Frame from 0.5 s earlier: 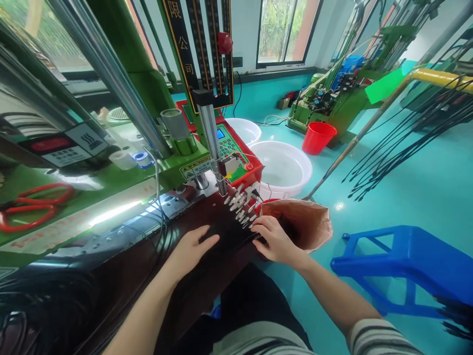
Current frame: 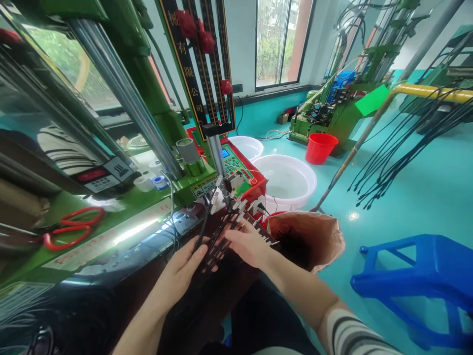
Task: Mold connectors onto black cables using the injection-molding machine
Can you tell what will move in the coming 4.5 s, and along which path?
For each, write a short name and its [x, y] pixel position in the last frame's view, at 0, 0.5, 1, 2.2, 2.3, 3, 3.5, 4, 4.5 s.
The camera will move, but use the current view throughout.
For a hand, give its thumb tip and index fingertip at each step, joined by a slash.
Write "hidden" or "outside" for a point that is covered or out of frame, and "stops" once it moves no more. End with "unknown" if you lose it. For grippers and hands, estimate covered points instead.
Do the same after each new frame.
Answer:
large bundle of black cables with metal plugs: [214, 242] [215, 236] [218, 236] [218, 235] [218, 235] [220, 240] [224, 239] [227, 242] [235, 244]
left hand: [209, 246]/[215, 244] [210, 243]/[211, 244] [215, 249]/[213, 250] [216, 249]/[215, 248] [216, 250]/[216, 249] [216, 244]/[221, 241] [225, 236]/[226, 243] [222, 236]/[223, 241] [225, 245]/[226, 253]
right hand: [228, 234]/[226, 223] [227, 228]/[226, 233] [236, 220]/[235, 219] [241, 212]/[238, 217] [244, 210]/[242, 215] [230, 224]/[231, 220] [232, 226]/[232, 227] [241, 217]/[242, 216] [245, 218]/[245, 217]

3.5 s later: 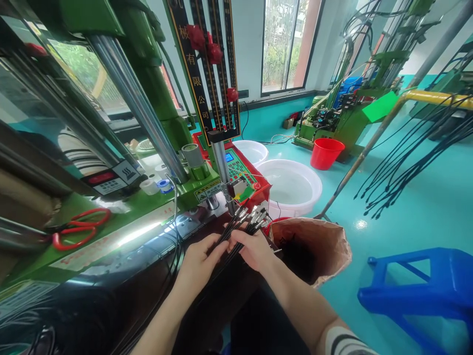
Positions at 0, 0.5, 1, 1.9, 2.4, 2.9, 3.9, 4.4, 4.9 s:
large bundle of black cables with metal plugs: [225, 247] [228, 249] [236, 251] [243, 242] [247, 238] [241, 228] stops
left hand: [227, 243]/[227, 250] [223, 243]/[225, 248] [226, 252]/[227, 260] [245, 236]/[247, 241] [251, 243]/[252, 244] [249, 233]/[246, 243] [255, 219]/[253, 224] stops
right hand: [233, 233]/[234, 234] [243, 224]/[244, 223] [248, 225]/[247, 224] [255, 221]/[245, 218] [257, 216]/[251, 209] [257, 205]/[249, 194] [256, 213]/[257, 215] [260, 211]/[266, 216] [257, 207]/[249, 197]

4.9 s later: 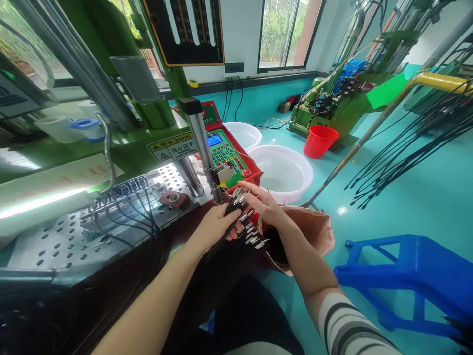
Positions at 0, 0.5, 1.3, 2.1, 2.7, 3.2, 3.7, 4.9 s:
large bundle of black cables with metal plugs: [230, 217] [224, 231] [214, 247] [213, 239] [222, 239] [226, 234] [227, 236] [227, 230]
left hand: [244, 210]/[241, 216] [238, 207]/[231, 210] [216, 274]/[214, 252] [228, 268]/[230, 258] [222, 230]/[214, 221] [232, 235]/[220, 231] [232, 241]/[219, 232] [226, 234]/[219, 233]
right hand: [245, 195]/[238, 184] [248, 201]/[247, 185] [244, 261]/[241, 248] [240, 234]/[236, 231] [235, 232]/[234, 230] [242, 217]/[239, 217] [249, 233]/[246, 233] [246, 220]/[247, 220]

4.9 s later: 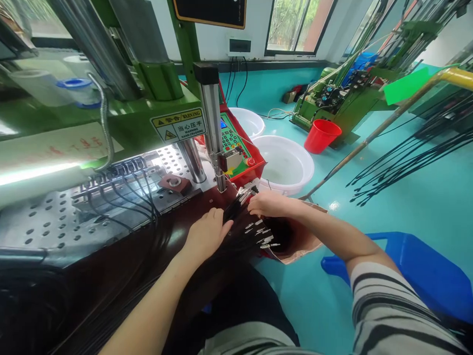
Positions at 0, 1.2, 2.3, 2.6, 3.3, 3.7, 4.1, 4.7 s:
right hand: [250, 210]/[251, 211] [245, 233]/[243, 231] [248, 251]/[240, 238] unknown

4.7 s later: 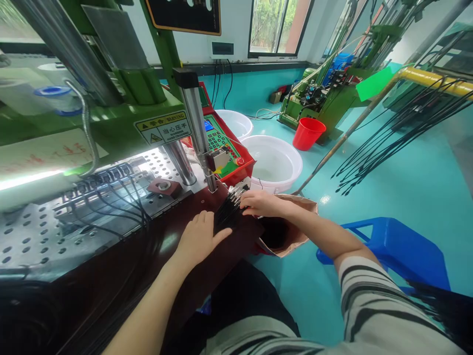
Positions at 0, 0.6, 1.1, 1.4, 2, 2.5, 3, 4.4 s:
large bundle of black cables with metal plugs: [222, 217] [226, 220] [228, 218] [212, 205] [215, 209] [213, 211] [222, 215] outside
left hand: [227, 228]/[214, 223] [231, 235]/[216, 225] [223, 234]/[217, 229] [213, 222]/[212, 218] [212, 222]/[211, 216] [211, 221]/[209, 217] [219, 225]/[217, 218] [173, 299]/[175, 270]
right hand: [244, 212]/[243, 209] [246, 183]/[237, 183] [252, 197]/[250, 194] [255, 203]/[253, 203] [240, 214]/[238, 214] [210, 234]/[207, 237] [221, 236]/[222, 238] [200, 264]/[192, 252]

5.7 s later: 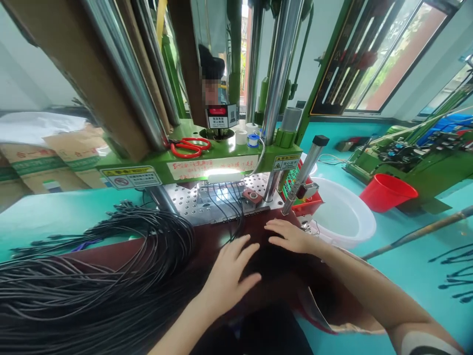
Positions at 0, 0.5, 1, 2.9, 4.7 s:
small bunch of black cables with molded connectors: [233, 214] [233, 214] [231, 217] [245, 220] [168, 223]
metal mold insert bar: [223, 186] [223, 186] [216, 189] [224, 188] [249, 226]
left hand: [253, 271]/[257, 244] [224, 225]/[223, 215] [224, 227]/[223, 216] [242, 201]/[250, 203] [118, 201]/[122, 219]

